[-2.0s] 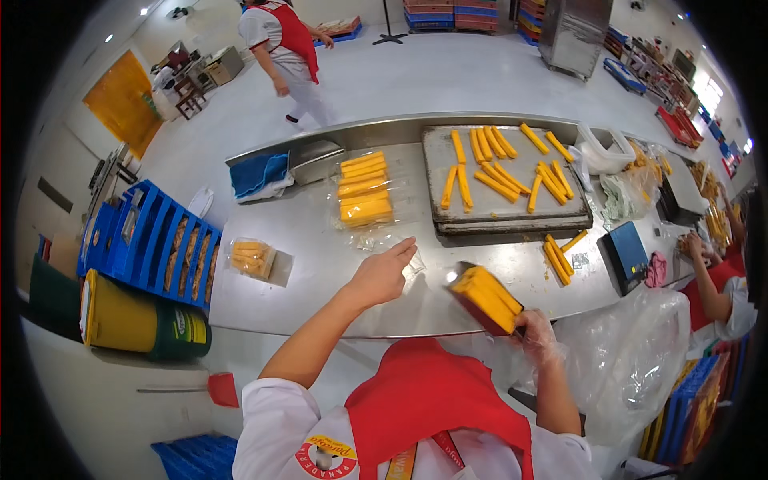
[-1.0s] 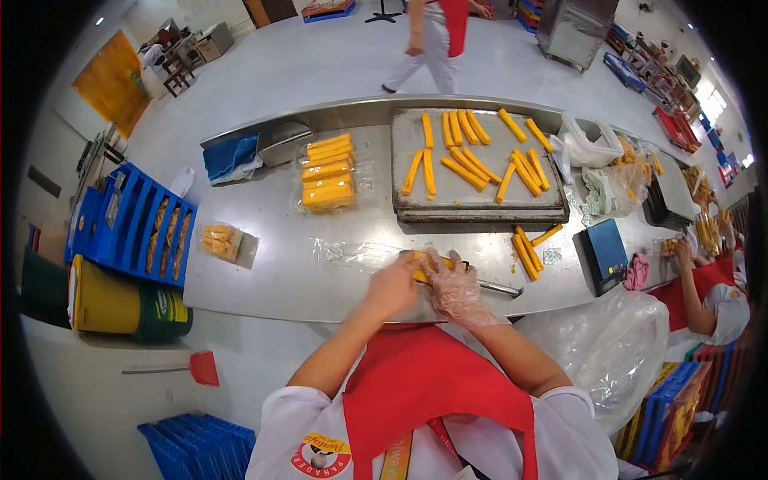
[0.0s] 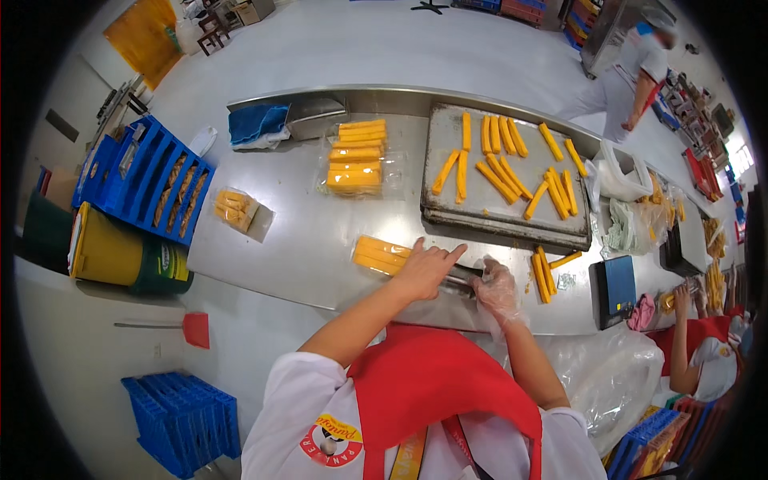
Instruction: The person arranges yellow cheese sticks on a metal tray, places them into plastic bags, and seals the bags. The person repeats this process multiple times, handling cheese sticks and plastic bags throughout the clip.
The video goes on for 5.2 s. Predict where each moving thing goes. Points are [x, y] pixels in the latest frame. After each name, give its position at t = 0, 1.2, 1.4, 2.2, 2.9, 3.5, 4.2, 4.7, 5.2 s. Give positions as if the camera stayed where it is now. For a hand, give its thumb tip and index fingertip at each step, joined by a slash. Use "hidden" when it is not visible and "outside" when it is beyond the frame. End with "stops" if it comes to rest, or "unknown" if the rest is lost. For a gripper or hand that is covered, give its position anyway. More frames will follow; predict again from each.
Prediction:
metal scoop: [456, 277] [390, 248] [393, 253] [415, 260] stops
bunch of yellow cheese sticks: [380, 256] [327, 201] stops
clear plastic bag: [388, 257] [334, 202] stops
bunch of yellow cheese sticks: [505, 136] [505, 136] [499, 130] [434, 263] [422, 268] stops
yellow cheese stick: [445, 172] [445, 172] [445, 172] [445, 172] [445, 172] [449, 165] [460, 191] [452, 189] [447, 196]
left hand: [431, 286]/[457, 253] [403, 280]/[396, 247] [400, 278]/[389, 257] [405, 283]/[397, 266] [416, 286]/[414, 245] stops
right hand: [476, 276]/[486, 266] [497, 147]/[515, 141] [495, 148]/[504, 144] [453, 250]/[449, 263] [445, 268]/[450, 267] [449, 180]/[464, 169] [474, 159]/[476, 157] [471, 207]/[491, 178] [467, 210]/[474, 209]

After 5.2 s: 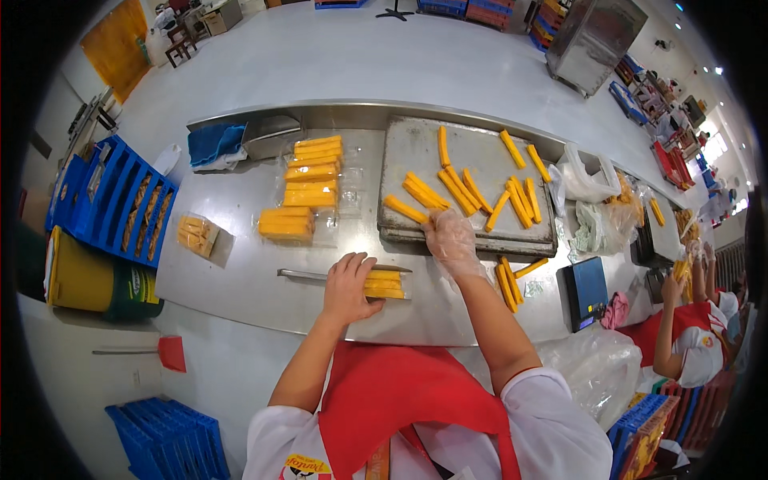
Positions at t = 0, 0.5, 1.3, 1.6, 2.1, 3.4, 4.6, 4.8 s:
metal scoop: [372, 280] [371, 279] [398, 275] [394, 276] [399, 281] stops
bunch of yellow cheese sticks: [383, 284] [381, 281] [408, 281] [406, 284] [411, 286] stops
yellow cheese stick: [407, 210] [404, 270] [409, 271] hidden hidden hidden hidden hidden
small bunch of yellow cheese sticks: [425, 192] [425, 192] [420, 196] [432, 269] [412, 282] hidden hidden hidden
yellow cheese stick: [533, 200] [533, 200] [533, 200] [533, 200] [533, 200] [533, 199] [420, 274] [418, 275]
left hand: [380, 300]/[373, 261] [373, 296]/[366, 254] [398, 297]/[392, 272] [398, 297]/[391, 268] [399, 299]/[395, 269] [401, 302]/[399, 269] [404, 303]/[407, 258] [403, 304]/[401, 258]
right hand: [427, 224]/[434, 222] [427, 284]/[423, 271] [433, 217]/[442, 198] [455, 278]/[448, 260] [458, 289]/[454, 282] [509, 219]/[514, 221] [431, 276]/[437, 255] [495, 206]/[495, 206]

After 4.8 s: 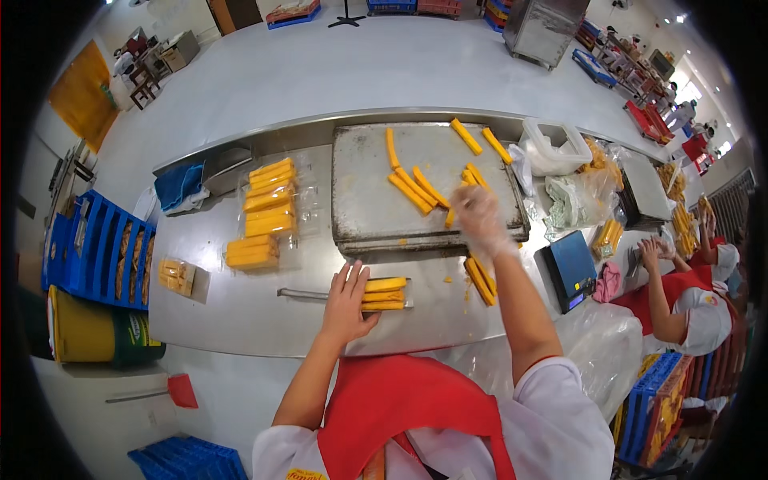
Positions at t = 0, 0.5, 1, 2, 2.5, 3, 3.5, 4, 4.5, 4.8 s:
yellow cheese stick: [431, 187] [431, 187] [431, 187] [405, 290] [377, 293] hidden hidden hidden hidden hidden
yellow cheese stick: [466, 136] [466, 136] [466, 136] [466, 136] [466, 136] [466, 136] [417, 234] [392, 301] [389, 302] hidden
left hand: [376, 315]/[366, 271] [374, 318]/[365, 272] [377, 313]/[365, 269] [379, 313]/[360, 262] [373, 301]/[358, 263] [356, 297]/[352, 271] [355, 294]/[353, 269] [357, 290]/[357, 266] [380, 300]/[364, 264] [365, 300]/[343, 265]
right hand: [453, 202]/[455, 201] [479, 170]/[482, 170] [468, 197]/[472, 189] [434, 291]/[432, 284] [398, 294]/[400, 288] [486, 159]/[487, 157] [447, 236]/[441, 222] [423, 298]/[417, 279] [412, 298]/[412, 287] [496, 263]/[498, 262]

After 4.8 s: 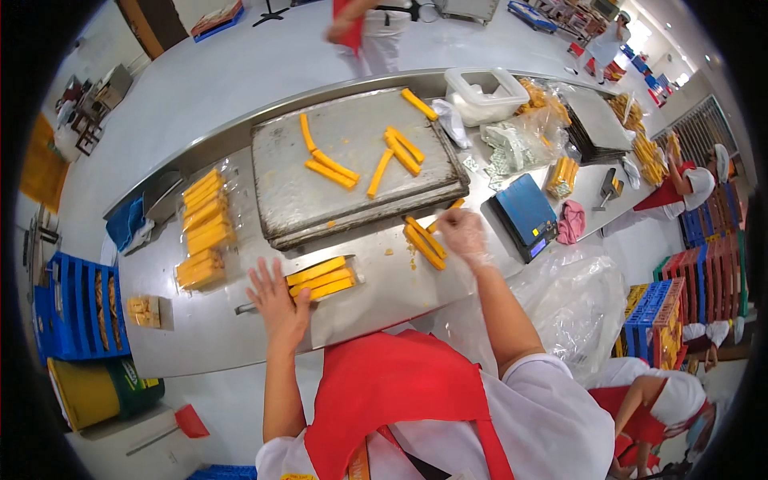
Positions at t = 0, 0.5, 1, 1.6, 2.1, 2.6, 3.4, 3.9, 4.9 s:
metal scoop: [314, 283] [314, 283] [314, 283] [314, 283] [314, 283] [314, 283] [314, 283] [326, 286] [349, 290]
bunch of yellow cheese sticks: [320, 280] [320, 280] [320, 280] [320, 280] [320, 280] [320, 280] [320, 280] [328, 280] [343, 281]
clear plastic bag: hidden hidden hidden [567, 325] [551, 388] [476, 365] [255, 344] [209, 347] [204, 329]
small white sachet: [456, 236] [460, 233] [510, 395] [532, 452] hidden hidden hidden [194, 372] [179, 340]
left hand: [309, 290]/[280, 261] [272, 288]/[242, 260] [462, 314]/[473, 303] [553, 342]/[548, 331] [541, 387]/[543, 388] [472, 363]/[477, 351] [219, 357]/[222, 329] [206, 360]/[203, 319] [226, 344]/[225, 334]
right hand: [440, 225]/[442, 223] [461, 234]/[466, 229] [502, 377]/[502, 367] [530, 439]/[529, 435] [561, 388]/[555, 384] [488, 375]/[491, 376] [300, 343]/[286, 327] [196, 336]/[185, 308] [367, 310]/[363, 316]

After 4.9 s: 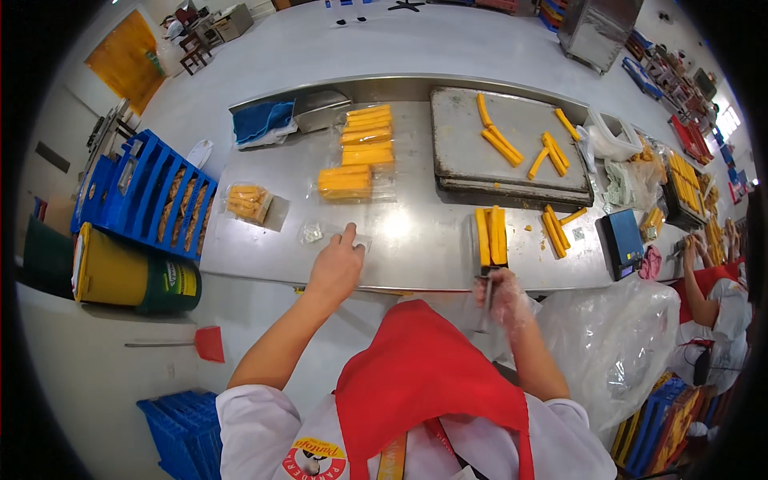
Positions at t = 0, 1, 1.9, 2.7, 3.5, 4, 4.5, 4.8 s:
metal scoop: [491, 246] [436, 248] [431, 249] [446, 230] [449, 250] [457, 249] [465, 253] [456, 252]
bunch of yellow cheese sticks: [491, 235] [426, 244] [415, 243] [438, 222] [442, 246] [451, 245] [437, 248] [426, 246]
clear plastic bag: [332, 238] [347, 220] [338, 235] [350, 228] [369, 235] [375, 241] [399, 245] [392, 247]
small white sachet: [313, 232] [323, 214] [319, 233] [337, 224] [354, 233] [351, 238] stops
left hand: [350, 260]/[354, 251] [383, 245]/[391, 219] [375, 239]/[371, 225] [366, 250]/[369, 238] [391, 245]/[406, 217] [411, 251]/[419, 229] [381, 229]/[369, 208] [375, 238]/[365, 216]
right hand: [489, 274]/[481, 280] [470, 267]/[473, 265] [431, 261]/[423, 231] [469, 237]/[471, 225] [482, 259]/[472, 252] [471, 251]/[468, 224] [442, 266]/[436, 237] [435, 268]/[428, 233]

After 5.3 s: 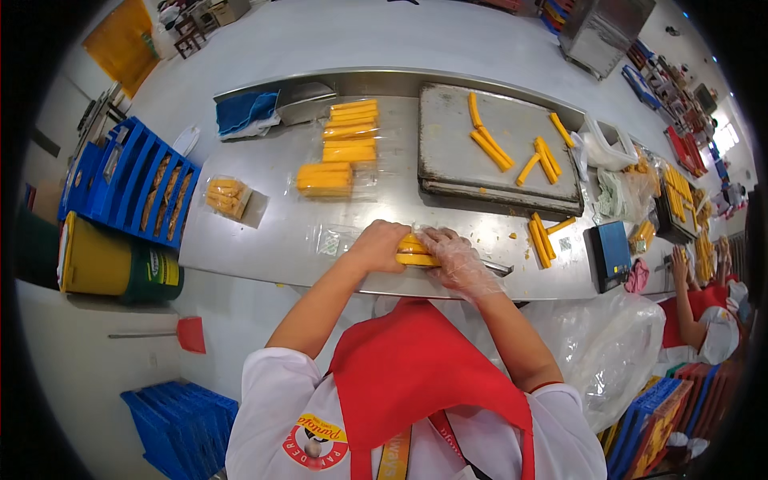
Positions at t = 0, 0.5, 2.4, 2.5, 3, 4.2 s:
metal scoop: [446, 257] [442, 260] [459, 243] [459, 240] stops
bunch of yellow cheese sticks: [324, 179] [324, 179] [338, 206] [339, 186] [351, 159] [371, 188]
clear plastic bag: [331, 180] [331, 180] [347, 207] [348, 185] [358, 160] [375, 183]
bunch of yellow cheese sticks: [414, 251] [360, 252] [344, 113] [344, 113] [350, 108] [336, 165]
clear plastic bag: [350, 244] [367, 253] [351, 112] [351, 112] [356, 106] [341, 158]
stack of bagged cheese sticks: [350, 132] [350, 132] [350, 132] [350, 132] [350, 121] [345, 178]
left hand: [397, 268]/[406, 237] [422, 277]/[436, 243] [328, 222]/[326, 189] [328, 204]/[330, 169] [346, 128]/[347, 90] [326, 177]/[342, 168]
right hand: [432, 273]/[424, 233] [464, 246]/[474, 241] [497, 244]/[493, 242] [497, 241]/[491, 238] [449, 232]/[455, 230] [367, 187]/[385, 184]

